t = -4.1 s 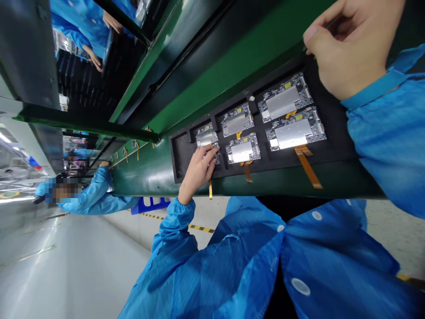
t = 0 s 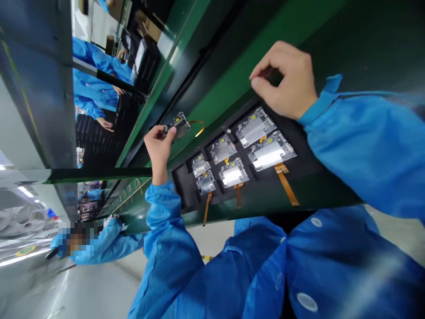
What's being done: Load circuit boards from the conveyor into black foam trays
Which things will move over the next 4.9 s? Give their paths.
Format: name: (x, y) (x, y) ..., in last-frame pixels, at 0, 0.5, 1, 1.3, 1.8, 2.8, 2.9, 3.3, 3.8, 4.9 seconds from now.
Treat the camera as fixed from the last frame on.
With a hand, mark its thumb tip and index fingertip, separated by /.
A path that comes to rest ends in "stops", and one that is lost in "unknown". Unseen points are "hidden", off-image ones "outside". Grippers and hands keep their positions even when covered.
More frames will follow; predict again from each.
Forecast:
circuit board with orange ribbon cable: (177, 126) (212, 146) (222, 147) (220, 145) (219, 145) (226, 152) (226, 151) (215, 146) (217, 144) (179, 178)
left hand: (175, 128)/(169, 132) (207, 150)/(200, 152) (224, 152)/(215, 153) (221, 151)/(217, 153) (218, 148)/(212, 149) (233, 152)/(233, 140) (231, 152)/(234, 142) (225, 151)/(225, 148) (227, 152)/(229, 147) (181, 176)/(175, 173)
right hand: (257, 82)/(254, 86) (227, 129)/(226, 127) (231, 135)/(230, 131) (231, 134)/(234, 131) (230, 135)/(230, 136) (227, 142)/(234, 143) (226, 141)/(232, 142) (224, 146)/(234, 138) (224, 144)/(239, 140) (225, 146)/(231, 143)

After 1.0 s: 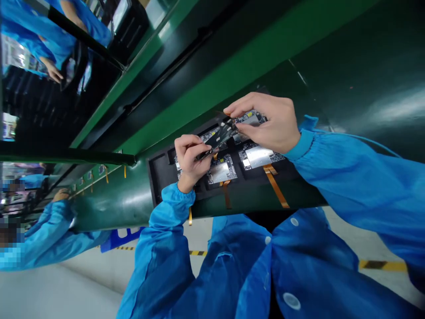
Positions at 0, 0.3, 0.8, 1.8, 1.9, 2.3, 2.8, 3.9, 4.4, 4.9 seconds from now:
circuit board with orange ribbon cable: (218, 137) (217, 135) (214, 135) (221, 144) (220, 143) (209, 136) (211, 134) (158, 169) stops
left hand: (215, 145)/(205, 145) (214, 143)/(209, 144) (211, 139)/(203, 139) (225, 146)/(228, 133) (224, 146)/(228, 135) (219, 143)/(217, 141) (221, 145)/(221, 141) (160, 167)/(152, 163) (151, 167)/(149, 165) (161, 179)/(154, 178)
right hand: (229, 126)/(229, 121) (229, 124)/(233, 121) (227, 126)/(226, 127) (224, 133)/(229, 136) (223, 132)/(228, 134) (220, 137)/(229, 131) (221, 135)/(235, 134) (220, 138)/(225, 136) (224, 131)/(228, 133) (243, 101)/(245, 109)

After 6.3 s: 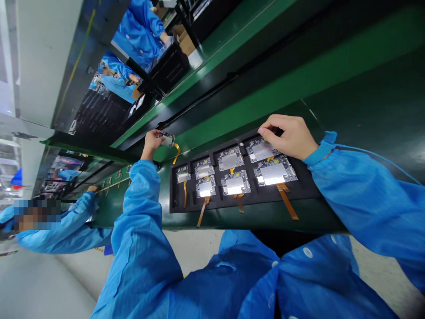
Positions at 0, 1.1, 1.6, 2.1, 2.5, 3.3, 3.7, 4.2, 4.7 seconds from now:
circuit board with orange ribbon cable: (167, 139) (240, 148) (241, 155) (233, 163) (216, 149) (179, 196) (181, 196) stops
left hand: (167, 137)/(161, 134) (233, 156)/(217, 155) (232, 159)/(221, 162) (242, 168)/(236, 157) (221, 151)/(222, 152) (183, 196)/(176, 195) (177, 193)/(170, 195) (179, 204)/(173, 197) (181, 200)/(183, 186)
right hand: (257, 131)/(257, 137) (248, 142)/(243, 139) (251, 142)/(246, 148) (249, 149)/(245, 158) (244, 149)/(243, 146) (250, 139)/(250, 144) stops

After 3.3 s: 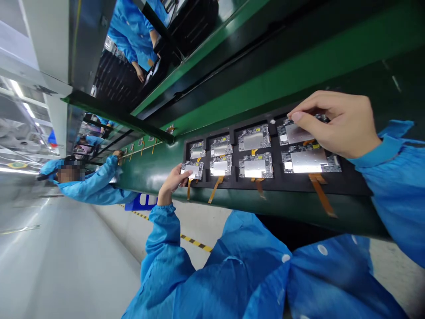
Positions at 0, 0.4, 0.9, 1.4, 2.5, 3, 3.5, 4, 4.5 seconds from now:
circuit board with orange ribbon cable: (220, 166) (220, 166) (220, 166) (220, 166) (220, 166) (311, 133) hidden hidden hidden
circuit board with orange ribbon cable: (197, 150) (197, 150) (197, 150) (197, 150) (197, 150) (249, 113) hidden hidden hidden
black foam tray: (247, 155) (247, 155) (247, 155) (247, 155) (243, 149) (311, 107) hidden hidden hidden
left hand: (196, 171)/(189, 170) (190, 168)/(183, 169) (191, 179)/(185, 172) (193, 176)/(196, 162) unknown
right hand: (292, 111)/(288, 119) (291, 110)/(287, 118) (289, 111)/(285, 118) (290, 111)/(286, 117) (336, 82)/(344, 80) unknown

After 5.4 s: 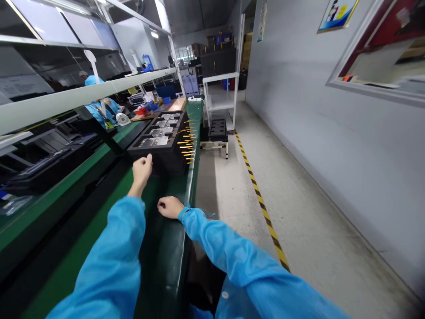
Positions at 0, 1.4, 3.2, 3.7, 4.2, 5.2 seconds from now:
black foam tray: (218, 128) (218, 128) (221, 127) (221, 125) (229, 106) (212, 190)
right hand: (159, 209)/(156, 210) (188, 208)/(188, 208) (227, 133)/(228, 137) (231, 130)/(231, 133) (239, 116)/(235, 123) (250, 178)/(255, 197)

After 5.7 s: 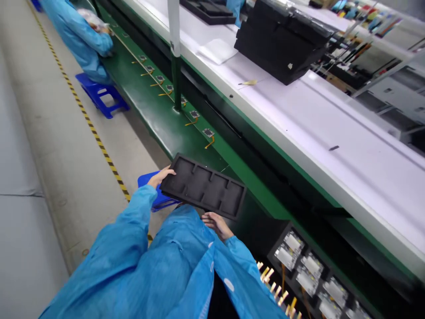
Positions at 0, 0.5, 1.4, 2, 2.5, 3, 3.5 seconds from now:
black foam tray: (203, 187) (200, 178) (188, 168) (190, 162) (186, 151) stops
circuit board with orange ribbon cable: (209, 133) (209, 133) (209, 133) (220, 137) (205, 156) (198, 162) (201, 163)
left hand: (177, 174)/(178, 169) (184, 155)/(181, 155) (200, 136)/(205, 130) (217, 140)/(222, 135) (203, 158)/(205, 156) (195, 162)/(197, 163) (193, 164)/(200, 168)
right hand: (209, 215)/(206, 216) (227, 192)/(230, 195) (209, 182)/(213, 186) (207, 179)/(216, 182) (207, 160)/(208, 160) (203, 164)/(201, 164) (202, 164)/(204, 169)

